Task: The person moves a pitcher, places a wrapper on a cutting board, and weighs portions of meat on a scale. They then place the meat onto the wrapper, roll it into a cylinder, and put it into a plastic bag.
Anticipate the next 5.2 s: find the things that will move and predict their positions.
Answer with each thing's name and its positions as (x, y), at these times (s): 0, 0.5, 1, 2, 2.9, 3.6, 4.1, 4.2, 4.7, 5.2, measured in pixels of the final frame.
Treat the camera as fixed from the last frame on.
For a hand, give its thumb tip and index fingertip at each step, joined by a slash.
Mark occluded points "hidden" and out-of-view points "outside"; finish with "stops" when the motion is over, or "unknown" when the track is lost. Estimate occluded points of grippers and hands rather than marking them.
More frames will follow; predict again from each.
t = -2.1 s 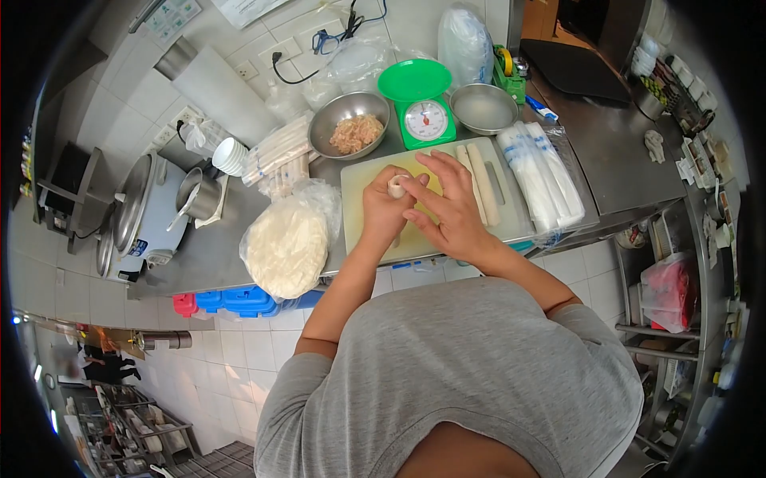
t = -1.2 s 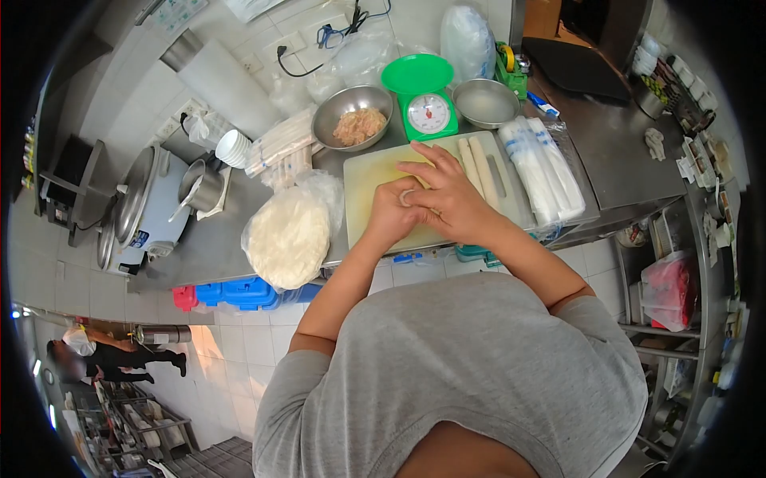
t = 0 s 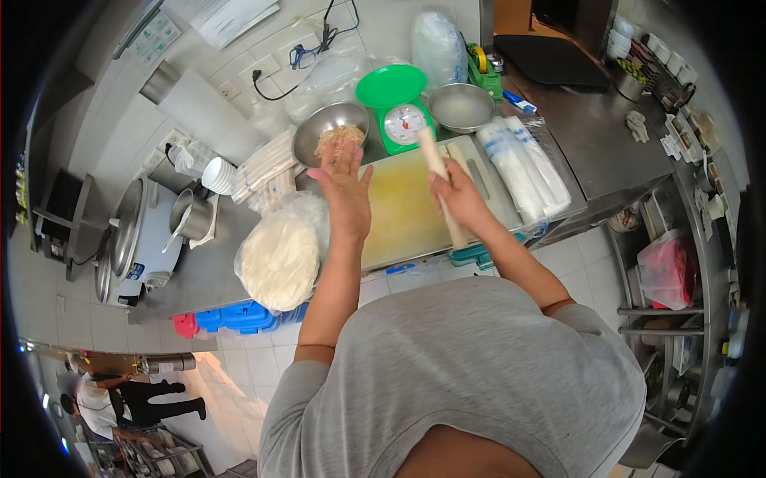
rolled spring roll: (443, 189) (459, 180) (459, 180) (459, 180) (459, 180) (398, 157) (341, 235) (350, 239) (353, 243) (360, 244)
clear plastic bag: hidden hidden (532, 160) (469, 177) (327, 170) (364, 201) (363, 205) stops
left hand: (307, 171)/(336, 142) (333, 176)/(344, 153) (339, 177)/(355, 158) (444, 160)/(446, 164) (298, 224)/(293, 221) (349, 265)/(356, 264) (365, 267)/(378, 268) (358, 270)/(372, 273) (344, 282)/(352, 281) (334, 282)/(339, 284)
right hand: (428, 180)/(432, 164) (467, 170)/(481, 149) (546, 139)/(545, 141) (477, 161)/(483, 161) (525, 137)/(539, 128) (424, 175)/(419, 159) (373, 232)/(359, 224) (378, 235)/(365, 229) (376, 245)/(364, 236) (394, 237)/(384, 228)

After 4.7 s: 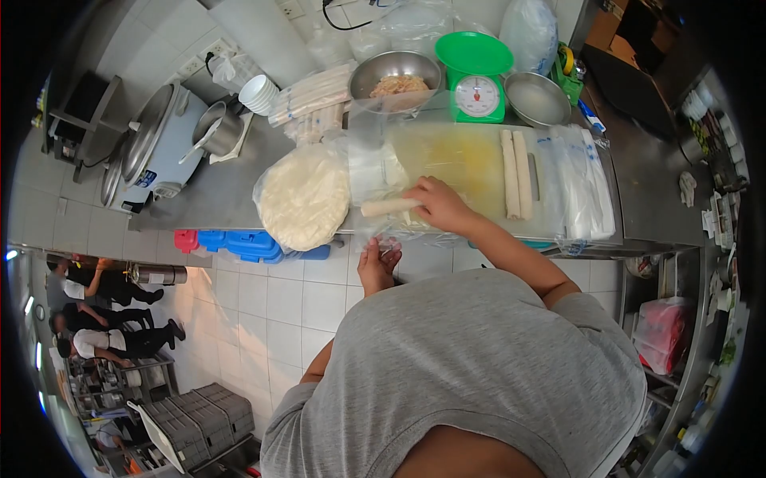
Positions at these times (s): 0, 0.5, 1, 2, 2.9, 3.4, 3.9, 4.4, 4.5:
rolled spring roll: (401, 204) (406, 206) (409, 210) (423, 207) (432, 194) (428, 198) (422, 201) (411, 207) (416, 203)
rolled spring roll: (510, 174) (510, 174) (510, 174) (510, 174) (510, 174) (515, 147) (492, 152) (405, 202) (410, 197)
clear plastic bag: (413, 165) (414, 169) (413, 168) (416, 169) (410, 162) (407, 162) (404, 167) (395, 161) (394, 168)
left hand: (370, 238)/(378, 239) (360, 235)/(364, 239) (354, 229)/(359, 233) (352, 211)/(353, 211) (419, 201)/(409, 199) (392, 177)/(396, 196) (387, 168)/(395, 195) (383, 174)/(391, 191) (389, 188)/(392, 191)
right hand: (418, 209)/(408, 197) (437, 207)/(430, 195) (444, 213)/(436, 199) (477, 199)/(474, 179) (487, 176)/(504, 155) (493, 161)/(507, 142) (489, 162)/(494, 140) (406, 193)/(395, 189) (413, 183)/(405, 180)

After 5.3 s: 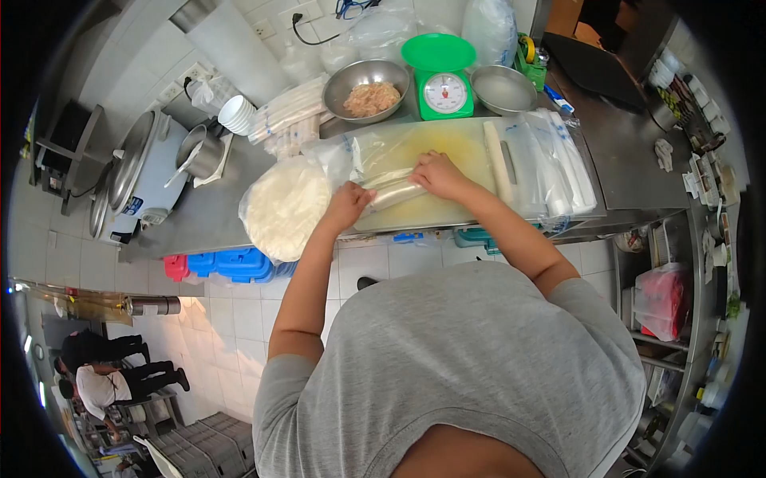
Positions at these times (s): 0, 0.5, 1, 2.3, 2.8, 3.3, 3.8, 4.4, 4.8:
rolled spring roll: (397, 196) (410, 181) (425, 184) hidden hidden hidden hidden hidden hidden
rolled spring roll: (390, 182) (403, 167) (424, 168) hidden hidden hidden hidden hidden hidden
rolled spring roll: (498, 163) (498, 163) (496, 142) (389, 188) (397, 198) (380, 181) hidden hidden hidden
clear plastic bag: (377, 173) (390, 181) (411, 186) (384, 203) (391, 204) (384, 188) (388, 178) (409, 185) (412, 186)
left hand: (374, 195)/(371, 195) (398, 185)/(394, 176) (413, 200)/(403, 187) (374, 201)/(368, 195) (391, 221)/(377, 208) (354, 189)/(344, 181) (385, 190)/(375, 162) (407, 204)/(399, 173) (396, 208)/(394, 174)
right hand: (417, 183)/(413, 173) (459, 244)/(457, 224) (479, 170)/(498, 146) (411, 183)/(401, 175) (426, 201)/(414, 183) (394, 153)/(382, 134) (401, 150)/(397, 146) (424, 202)/(406, 169) (437, 201)/(429, 168)

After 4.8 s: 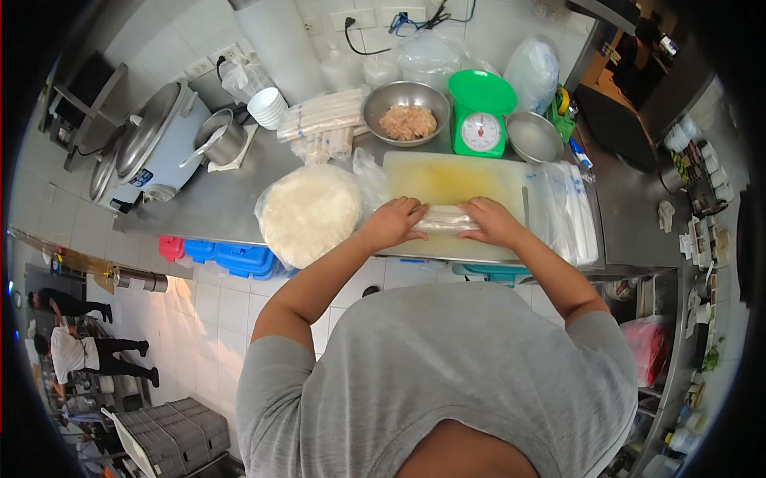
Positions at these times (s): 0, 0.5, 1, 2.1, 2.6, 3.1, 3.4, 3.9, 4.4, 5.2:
clear plastic bag: (440, 219) (334, 129) (309, 105) (311, 119) stops
thin round wrapper sheet: hidden hidden hidden hidden (300, 208) (326, 170) (462, 146) (460, 185) (459, 198) (449, 207)
left hand: (424, 238)/(427, 206) (313, 149)/(314, 119) (320, 121)/(302, 107) (276, 190)/(276, 180) (274, 171)/(275, 164) (299, 189)/(285, 161) (351, 186)/(336, 159) (428, 197)/(420, 183) (424, 181)/(418, 187) (407, 209)/(391, 190)
right hand: (462, 237)/(460, 205) (356, 141)/(356, 112) (325, 100)/(325, 89) (315, 207)/(310, 183) (301, 210)/(289, 205) (369, 147)/(360, 141) (504, 129)/(492, 117) (491, 170)/(494, 165) (492, 190)/(498, 188) (490, 179)/(497, 178)

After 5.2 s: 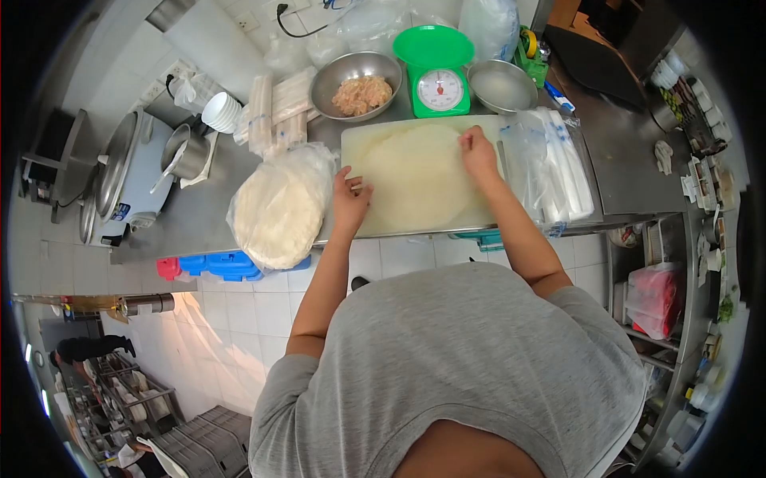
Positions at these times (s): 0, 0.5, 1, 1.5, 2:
left hand: (370, 187)/(351, 170) (383, 201)/(360, 173) (370, 195)/(352, 173) stops
right hand: (458, 139)/(466, 137) (477, 167)/(483, 152) (483, 106)/(501, 101) (394, 185)/(392, 158) (441, 167)/(462, 139)

